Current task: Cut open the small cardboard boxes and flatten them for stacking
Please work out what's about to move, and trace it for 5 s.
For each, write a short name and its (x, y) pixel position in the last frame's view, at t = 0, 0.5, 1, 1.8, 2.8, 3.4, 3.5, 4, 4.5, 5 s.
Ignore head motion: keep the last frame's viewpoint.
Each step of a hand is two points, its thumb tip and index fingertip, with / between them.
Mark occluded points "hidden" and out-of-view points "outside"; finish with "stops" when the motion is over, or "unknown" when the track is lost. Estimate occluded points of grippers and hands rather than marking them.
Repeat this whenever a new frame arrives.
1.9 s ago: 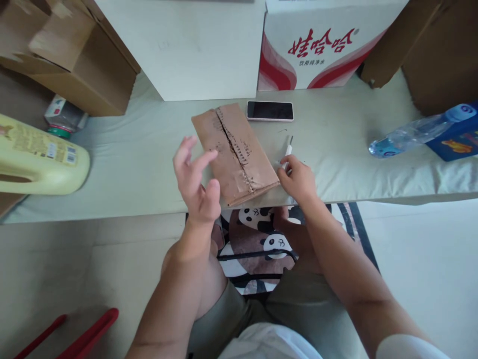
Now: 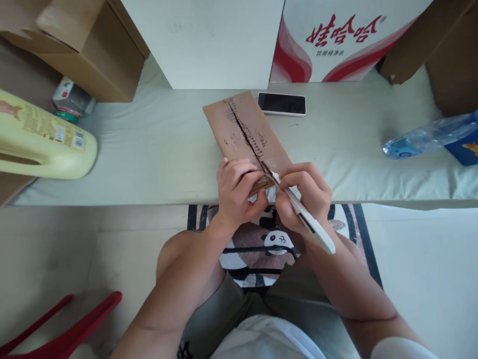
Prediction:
small brown cardboard box: (247, 140) (247, 139) (246, 139) (247, 139) (243, 138) (202, 132) (200, 129) (238, 133) (250, 133) (255, 133)
white utility knife: (302, 212) (303, 217) (289, 214) (307, 220) (324, 226) (288, 173) (284, 170) (295, 162) hidden hidden
left hand: (263, 188)/(264, 177) (263, 189)/(263, 178) (262, 189)/(263, 178) (262, 188)/(263, 178) (242, 181)/(231, 153) (139, 145)/(146, 150) (141, 145)/(151, 150) (191, 152)/(188, 150) (200, 150)/(196, 154) (204, 156)/(198, 148)
right hand: (281, 190)/(280, 193) (281, 191)/(278, 196) (272, 190)/(271, 196) (284, 196)/(285, 205) (296, 209)/(296, 217) (277, 184)/(282, 162) (273, 187)/(281, 163) (262, 191)/(266, 171) (267, 176)/(277, 149) (271, 174)/(276, 152)

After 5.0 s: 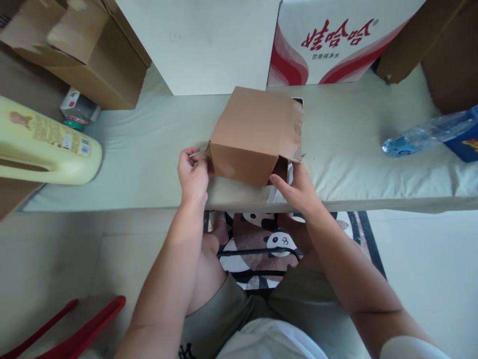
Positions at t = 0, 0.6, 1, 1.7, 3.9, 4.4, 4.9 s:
small brown cardboard box: (254, 136) (259, 135) (257, 129) (257, 132) (236, 144) (248, 164) (259, 184)
left hand: (205, 159)/(199, 152) (212, 154)/(217, 157) (223, 151)/(205, 130) (212, 150)/(206, 131) unknown
right hand: (270, 174)/(275, 154) (270, 176)/(267, 172) (269, 176)/(265, 173) (268, 176)/(268, 178) (312, 152)/(309, 153) unknown

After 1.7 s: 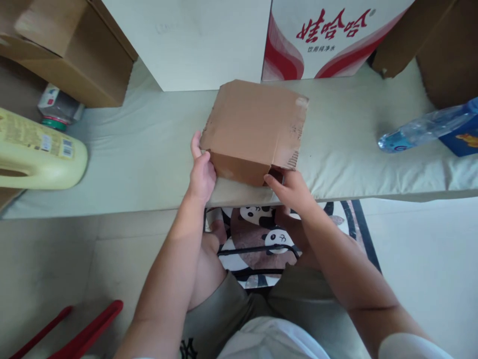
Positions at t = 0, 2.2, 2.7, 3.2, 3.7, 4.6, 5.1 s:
small brown cardboard box: (252, 130) (231, 142) (243, 163) (255, 183) (241, 143) (246, 131) (409, 34)
right hand: (265, 175)/(264, 177) (309, 150)/(306, 151) unknown

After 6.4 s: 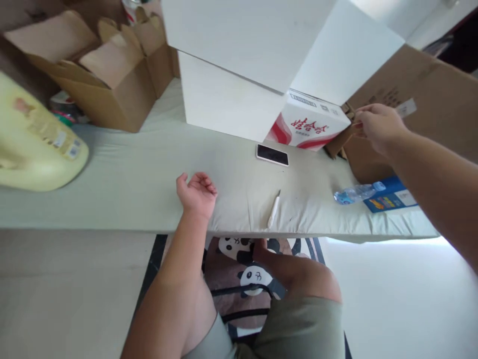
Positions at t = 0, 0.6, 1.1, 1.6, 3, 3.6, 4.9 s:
white utility knife: (274, 209) (274, 209) (274, 209) (274, 209) (274, 209) hidden (322, 187)
small brown cardboard box: (97, 80) (110, 88) (142, 107) (241, 173) (210, 156) (247, 184) (253, 212)
left hand: (185, 174)/(200, 177) (150, 178)/(157, 178) (121, 189)/(129, 189) (168, 162)/(184, 160) (194, 169)/(199, 170) unknown
right hand: (355, 119)/(353, 118) (121, 116)/(104, 91) (146, 121)/(144, 136) (285, 196)/(274, 195) (267, 216)/(257, 191) (282, 199)/(273, 196) (310, 178)/(311, 172)

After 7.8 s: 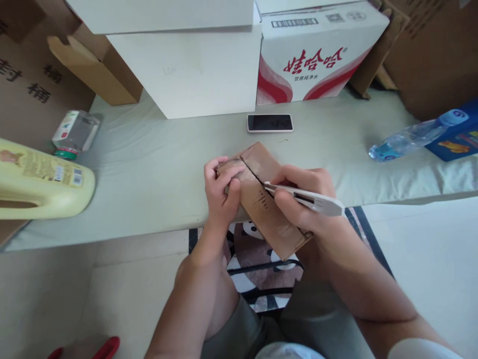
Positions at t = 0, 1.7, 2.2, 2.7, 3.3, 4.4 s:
white utility knife: (308, 198) (293, 172) (294, 163) stops
small brown cardboard box: (267, 199) (223, 201) (228, 196) (251, 192) (267, 160) (238, 181)
left hand: (237, 180)/(242, 169) (149, 178)/(163, 193) unknown
right hand: (277, 192)/(276, 196) (293, 179)/(282, 172) (305, 198)/(271, 181) (293, 213)/(272, 184) (276, 196)/(279, 194) (307, 176)/(297, 187)

